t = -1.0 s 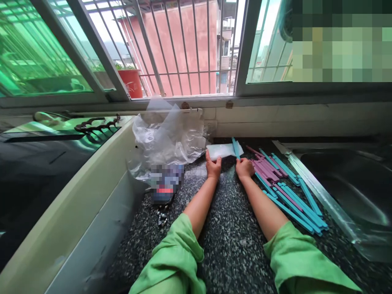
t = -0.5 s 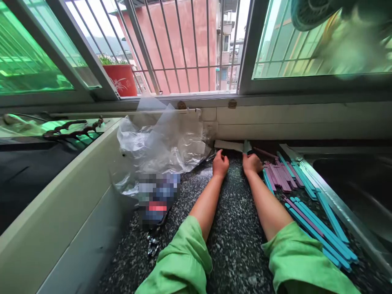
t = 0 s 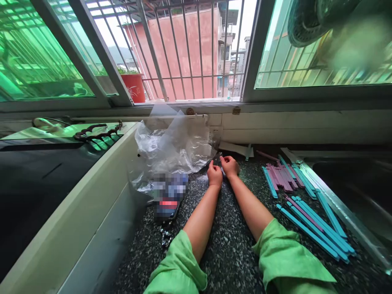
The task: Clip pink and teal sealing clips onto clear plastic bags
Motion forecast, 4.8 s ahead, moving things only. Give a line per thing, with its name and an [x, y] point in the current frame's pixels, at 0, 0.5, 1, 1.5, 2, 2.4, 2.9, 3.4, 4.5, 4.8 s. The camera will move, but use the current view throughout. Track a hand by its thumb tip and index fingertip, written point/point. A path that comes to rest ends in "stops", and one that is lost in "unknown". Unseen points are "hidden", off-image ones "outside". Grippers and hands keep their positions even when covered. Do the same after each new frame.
small clear plastic bag: [217, 161] [217, 167] [225, 186] [241, 216] [244, 217] [243, 213] [242, 214] [243, 219] [240, 223] [239, 219]
right hand: [222, 157]/[222, 160] [219, 157]/[219, 158] [236, 191]/[234, 193] [256, 218]/[254, 219] [256, 217]/[257, 222] [259, 214]/[260, 220] [256, 221]/[254, 223] [256, 219]/[254, 219] [260, 220]/[256, 223] [257, 217]/[254, 212]

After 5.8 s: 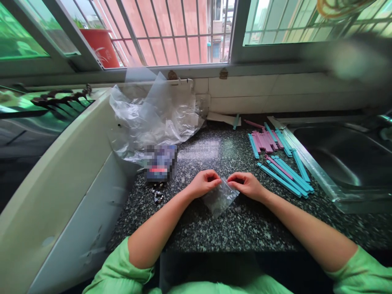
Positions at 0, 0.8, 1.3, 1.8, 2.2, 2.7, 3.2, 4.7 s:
small clear plastic bag: [220, 197] [221, 189] [221, 189] [222, 193] [221, 194] [220, 194] [221, 192] [216, 176]
left hand: [222, 181]/[219, 184] [218, 173]/[215, 175] [217, 174]/[215, 177] [221, 178]/[219, 181] [221, 179]/[218, 181] [222, 180]/[221, 183] [219, 177]/[218, 180] [211, 169]/[211, 170]
right hand: [228, 181]/[227, 183] [231, 177]/[233, 183] [231, 178]/[232, 182] [230, 180]/[231, 184] [230, 180]/[230, 183] [229, 181]/[229, 184] [229, 180]/[231, 183] [256, 125]/[258, 123]

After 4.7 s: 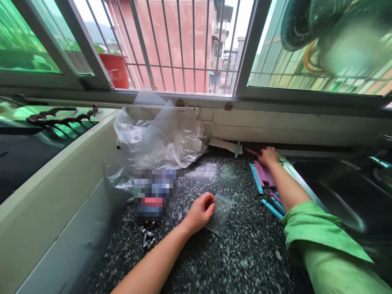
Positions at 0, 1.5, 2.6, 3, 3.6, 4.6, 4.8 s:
small clear plastic bag: [219, 214] [220, 227] [223, 225] [221, 229] [221, 230] [218, 225] [218, 226]
pink sealing clip: [255, 154] [228, 223] [231, 222] [231, 225] [231, 224] stops
left hand: [214, 205]/[214, 207] [219, 213]/[217, 213] [209, 202]/[216, 214] [216, 204]/[214, 217] [215, 203]/[213, 216] [211, 200]/[212, 210] [210, 200]/[213, 211]
right hand: [257, 155]/[259, 153] [237, 215]/[236, 213] [239, 218]/[235, 216] [236, 220]/[234, 219] [237, 219]/[235, 218] [240, 217]/[238, 215] [241, 217]/[239, 216]

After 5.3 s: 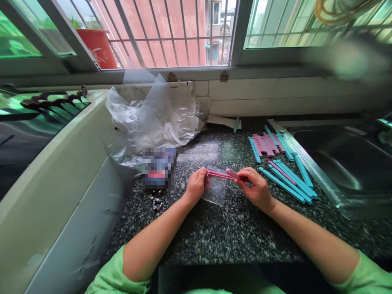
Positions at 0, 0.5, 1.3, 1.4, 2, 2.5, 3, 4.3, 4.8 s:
pink sealing clip: [224, 175] [229, 174] [240, 176] [240, 175] [246, 167] [236, 175] [233, 175] [221, 174] [219, 173]
left hand: [206, 166]/[209, 177] [204, 165]/[207, 176] [202, 163]/[204, 174] [202, 164]/[204, 174] [216, 174]/[213, 176] [217, 173]/[212, 178] [214, 171]/[212, 176] [217, 174]/[215, 177] [219, 177]/[217, 177]
right hand: [237, 180]/[237, 178] [240, 178]/[240, 177] [242, 179]/[242, 175] [242, 179]/[243, 176] [247, 171]/[248, 168] [239, 178]/[239, 175] [237, 180]/[236, 177] [239, 180]/[237, 178] [237, 181]/[233, 177]

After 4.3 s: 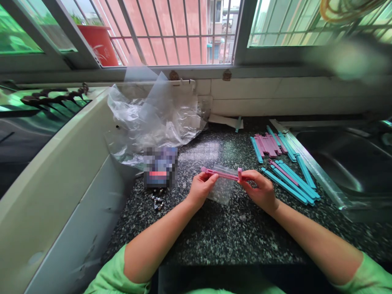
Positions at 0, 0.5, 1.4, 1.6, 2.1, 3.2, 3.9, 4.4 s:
right hand: [241, 181]/[240, 178] [240, 181]/[236, 177] [239, 181]/[232, 177] [239, 181]/[232, 177] [238, 183]/[231, 178] [235, 182]/[236, 183] [238, 179]/[239, 181] [231, 184]/[232, 185]

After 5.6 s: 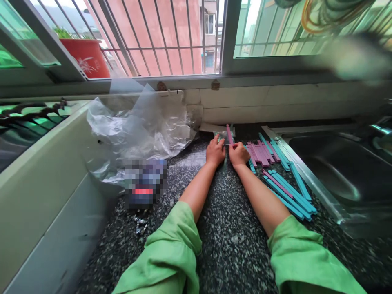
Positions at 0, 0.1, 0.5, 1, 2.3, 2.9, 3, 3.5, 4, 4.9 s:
larger crinkled clear plastic bag: [187, 127] [187, 127] [187, 127] [187, 127] [200, 141] [225, 186] [226, 191] [240, 201] [241, 208] [217, 188]
left hand: [223, 147]/[224, 139] [225, 145]/[226, 137] [226, 139]/[226, 132] [205, 141]/[201, 133] [205, 165]/[199, 150] [210, 205]/[212, 204] [215, 213]/[217, 210] [201, 197]/[207, 182] [215, 202]/[220, 191] [201, 198]/[202, 205]
right hand: [231, 145]/[232, 146] [231, 142]/[233, 143] [232, 134]/[235, 136] [217, 136]/[217, 137] [215, 153]/[215, 156] [247, 194]/[239, 186] [244, 195]/[234, 192] [248, 195]/[245, 192] [247, 197]/[246, 193] [238, 194]/[241, 203]

